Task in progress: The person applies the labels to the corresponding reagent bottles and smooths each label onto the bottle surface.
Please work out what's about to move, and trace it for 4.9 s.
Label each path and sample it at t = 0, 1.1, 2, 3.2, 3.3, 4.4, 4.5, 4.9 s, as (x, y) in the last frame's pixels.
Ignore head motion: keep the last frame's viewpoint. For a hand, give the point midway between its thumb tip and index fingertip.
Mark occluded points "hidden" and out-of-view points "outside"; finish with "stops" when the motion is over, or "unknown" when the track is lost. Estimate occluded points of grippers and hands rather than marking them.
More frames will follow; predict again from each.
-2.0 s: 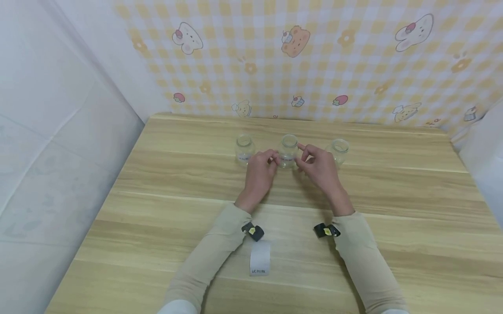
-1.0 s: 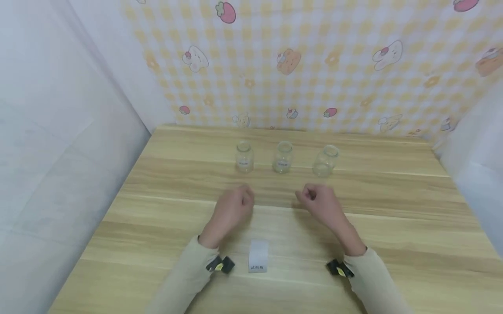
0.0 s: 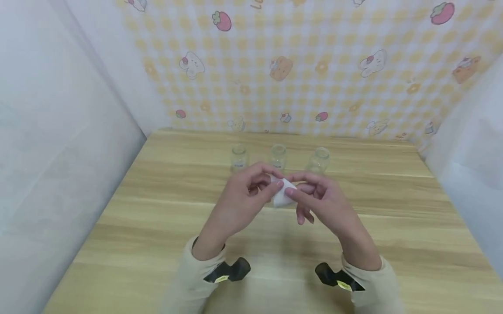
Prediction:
white label backing sheet: (284, 193) (290, 187) (290, 183) (290, 184) (290, 184) (287, 186) (287, 186) (282, 189)
left hand: (280, 183) (279, 192) (277, 194) (277, 195) (277, 194) (274, 198) stops
right hand: (284, 189) (293, 189) (293, 187) (294, 186) (294, 186) (289, 188) (289, 188) (285, 197)

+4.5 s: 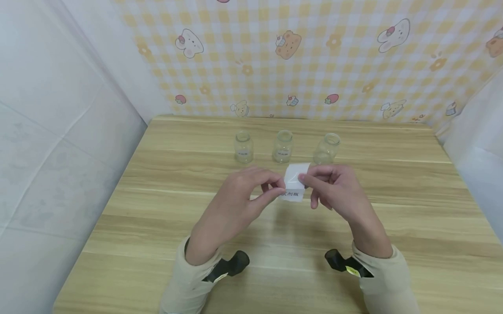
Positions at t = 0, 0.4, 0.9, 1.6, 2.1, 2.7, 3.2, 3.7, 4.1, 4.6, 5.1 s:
small white printed label: (291, 194) (291, 193) (285, 184) (288, 183) (292, 183) (299, 181) (304, 178) (315, 170) (327, 168) (330, 162) (329, 159)
white label backing sheet: (296, 181) (289, 182) (270, 224) (272, 237) stops
left hand: (281, 194) (281, 192) (274, 181) (278, 180) (284, 181) (288, 178) (294, 181) (307, 172) (318, 168) (322, 162) (322, 159)
right hand: (297, 181) (292, 190) (271, 219) (301, 187) (303, 186) (310, 182) (313, 180) (319, 173) (330, 169) (334, 164) (333, 162)

